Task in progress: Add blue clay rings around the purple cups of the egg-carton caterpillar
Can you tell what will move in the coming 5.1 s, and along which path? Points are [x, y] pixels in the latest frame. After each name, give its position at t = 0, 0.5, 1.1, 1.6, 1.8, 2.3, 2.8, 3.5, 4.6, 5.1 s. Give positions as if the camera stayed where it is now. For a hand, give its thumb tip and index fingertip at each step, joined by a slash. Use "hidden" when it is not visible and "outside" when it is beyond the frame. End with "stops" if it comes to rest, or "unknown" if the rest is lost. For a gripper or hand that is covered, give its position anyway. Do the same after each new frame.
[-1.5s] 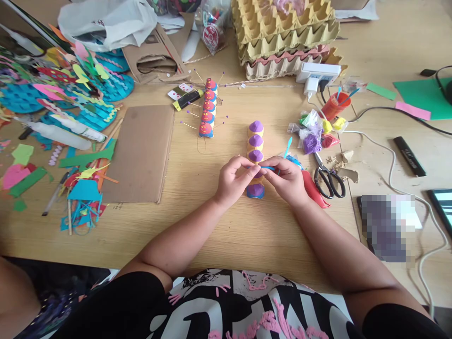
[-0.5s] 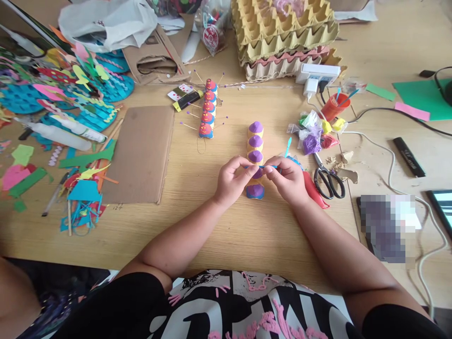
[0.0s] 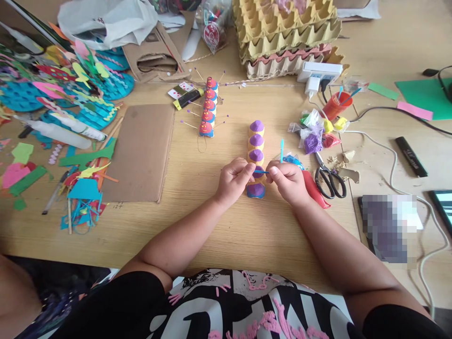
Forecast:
blue clay strip: [260, 172] [262, 163] [262, 167] [265, 169] [260, 168] [259, 168] [265, 164] [259, 166] stops
thin light-blue sculpting tool: [282, 152] [289, 149] [286, 150] [288, 150] [289, 149] [286, 151] [292, 148] [287, 149] stops
left hand: [256, 162]/[251, 182] [259, 162]/[257, 163] [259, 161]/[253, 172] [261, 162]/[256, 173] [256, 159]/[253, 173] [266, 170]/[262, 165] [257, 162]/[255, 165] [265, 167]/[262, 166] [261, 164]/[258, 164] [262, 165]/[258, 163]
right hand: [267, 168]/[267, 186] [264, 165]/[263, 166] [265, 164]/[267, 176] [256, 173]/[256, 165] [259, 169]/[259, 169] [266, 163]/[268, 179] [259, 169]/[258, 160] [264, 167]/[268, 173] [264, 164]/[265, 168] [264, 165]/[265, 168]

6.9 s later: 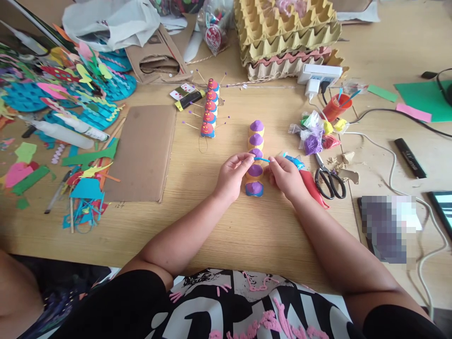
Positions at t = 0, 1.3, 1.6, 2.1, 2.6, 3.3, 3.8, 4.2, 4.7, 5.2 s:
yellow egg-carton caterpillar with purple cups: [256, 156] [258, 149] stops
right hand: [265, 152]/[268, 171] [266, 164]/[267, 162] [267, 162]/[269, 165] [269, 161]/[270, 163] [269, 159]/[270, 162] [267, 165]/[267, 160] [267, 167]/[265, 160] [267, 166]/[266, 161] [268, 164]/[267, 163] [272, 158]/[273, 160]

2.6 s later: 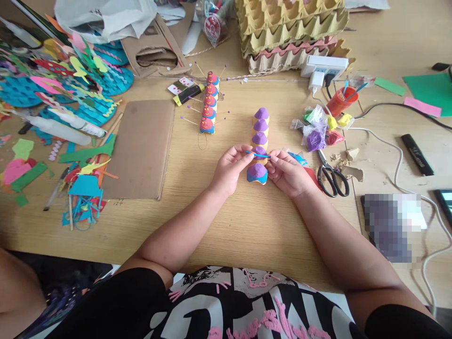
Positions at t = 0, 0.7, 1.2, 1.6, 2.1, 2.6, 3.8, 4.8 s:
right hand: [270, 156]/[272, 159] [269, 161]/[268, 157] [268, 163]/[267, 157] [268, 163]/[267, 158] [269, 161]/[268, 160] [274, 154]/[274, 157] [276, 154]/[280, 161] [276, 157]/[281, 162]

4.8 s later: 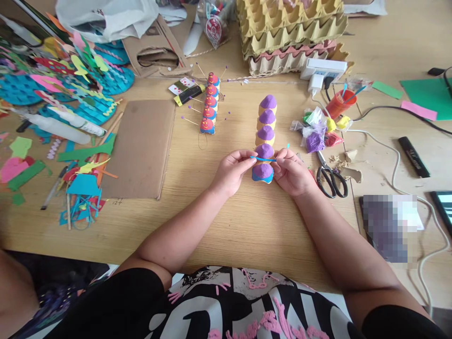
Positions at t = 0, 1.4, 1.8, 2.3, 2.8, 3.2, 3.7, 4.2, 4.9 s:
blue clay strip: [265, 160] [264, 161] [264, 162] [265, 164] [266, 166] [266, 164] [266, 165] [265, 167] [264, 169]

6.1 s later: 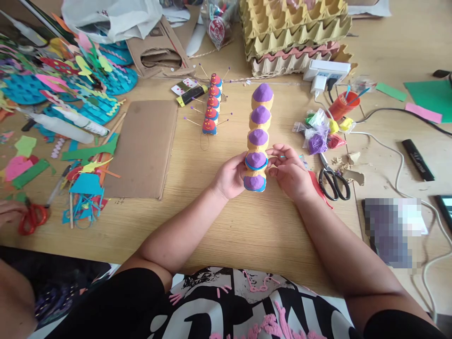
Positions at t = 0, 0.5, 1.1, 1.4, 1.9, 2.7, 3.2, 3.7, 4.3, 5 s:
yellow egg-carton caterpillar with purple cups: [258, 137] [245, 131] [254, 133] [253, 133] [257, 136] [260, 143] [260, 145] [261, 146] [260, 147] [263, 151]
blue clay strip: [256, 168] [250, 158] [256, 164] [255, 163] [254, 165] [254, 167] stops
thin light-blue sculpting tool: [278, 156] [279, 158] [280, 159] [286, 157] [289, 159] [282, 169] [281, 170] [280, 171] [279, 176] [278, 174]
left hand: [248, 151]/[257, 149] [239, 146]/[247, 143] [244, 150]/[255, 147] [245, 151]/[255, 145] [247, 145]/[252, 152] [252, 146]/[253, 156] [253, 146]/[253, 157] [255, 145]/[254, 158] [255, 145]/[253, 158] [259, 150]/[259, 160]
right hand: [273, 160]/[274, 150] [299, 146]/[279, 142] [294, 145]/[279, 146] [274, 157]/[275, 155] [277, 160]/[280, 162] [261, 171]/[263, 169] stops

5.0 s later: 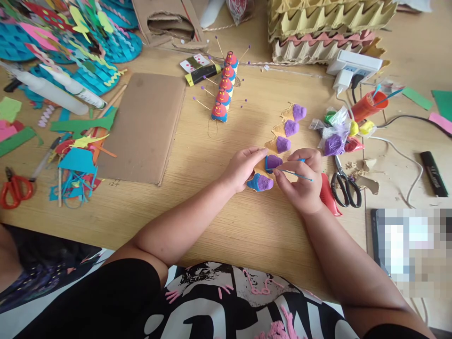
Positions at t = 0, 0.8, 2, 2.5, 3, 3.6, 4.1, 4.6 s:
left hand: [274, 145]/[273, 155] [274, 147]/[270, 158] [275, 149]/[269, 160] [275, 150]/[271, 161] [277, 151]/[272, 162] [276, 153]/[270, 163] stops

